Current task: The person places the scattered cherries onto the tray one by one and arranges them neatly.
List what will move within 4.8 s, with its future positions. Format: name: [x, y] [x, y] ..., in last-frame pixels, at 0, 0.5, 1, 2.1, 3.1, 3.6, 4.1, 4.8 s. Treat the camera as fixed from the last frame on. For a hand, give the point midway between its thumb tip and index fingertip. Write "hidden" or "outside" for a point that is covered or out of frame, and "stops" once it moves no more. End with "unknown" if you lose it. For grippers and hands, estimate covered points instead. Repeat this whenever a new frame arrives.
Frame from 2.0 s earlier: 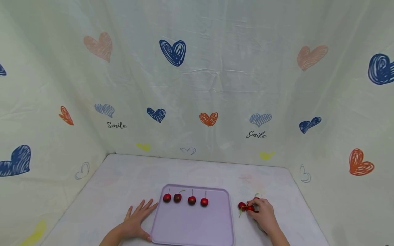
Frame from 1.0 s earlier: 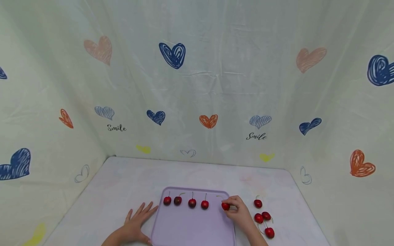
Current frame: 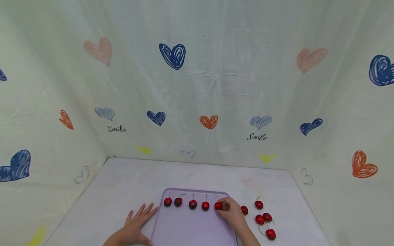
red cherry: [244, 210] [244, 210] [244, 210] [244, 210] [246, 206] [247, 203] [238, 203] [212, 205]
right hand: [216, 210] [216, 209] [216, 210] [233, 212] [240, 212] [244, 206] [236, 203] [208, 205]

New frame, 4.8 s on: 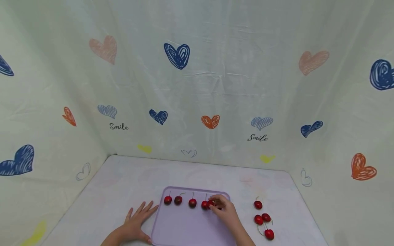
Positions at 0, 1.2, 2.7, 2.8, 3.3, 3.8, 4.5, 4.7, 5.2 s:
red cherry: [212, 204] [181, 214] [164, 219] stops
right hand: [208, 204] [177, 218] [160, 224] stops

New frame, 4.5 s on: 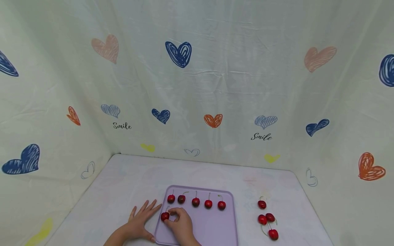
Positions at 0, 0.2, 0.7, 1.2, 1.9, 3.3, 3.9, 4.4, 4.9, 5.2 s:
red cherry: [273, 234] [273, 234] [273, 234] [273, 234] [273, 234] hidden [273, 234] [273, 233] [264, 229] [257, 226]
right hand: [163, 220] [163, 220] [162, 220] [162, 221] [164, 219] [258, 226] [271, 234] [271, 235] unknown

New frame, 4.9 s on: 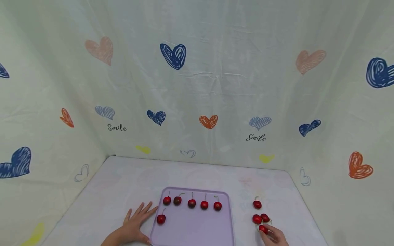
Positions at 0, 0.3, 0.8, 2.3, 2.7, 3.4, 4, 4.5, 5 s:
red cherry: [259, 228] [253, 226] [230, 221] [181, 217] [177, 219] [173, 219] stops

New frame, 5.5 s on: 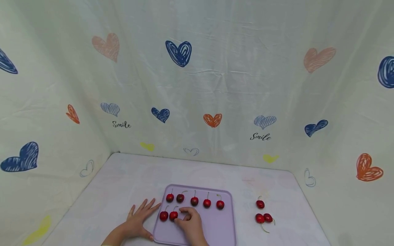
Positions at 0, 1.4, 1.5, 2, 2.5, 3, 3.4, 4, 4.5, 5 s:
red cherry: [260, 219] [260, 219] [260, 219] [257, 217] [251, 214] [234, 214] [220, 215] [203, 217] [196, 217] [192, 218]
right hand: [175, 218] [259, 225] [260, 225] [257, 222] [250, 217] [230, 214] [216, 218] [198, 220] [192, 220] [189, 222]

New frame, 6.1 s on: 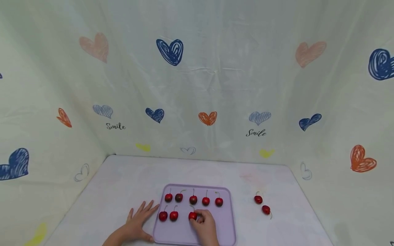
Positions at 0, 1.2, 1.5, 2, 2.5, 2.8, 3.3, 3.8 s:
red cherry: [266, 210] [266, 210] [266, 210] [266, 210] [266, 210] [266, 209] [264, 210] [249, 210]
right hand: [189, 219] [193, 219] [213, 216] [247, 216] [269, 216] [268, 213] [264, 213] [249, 211]

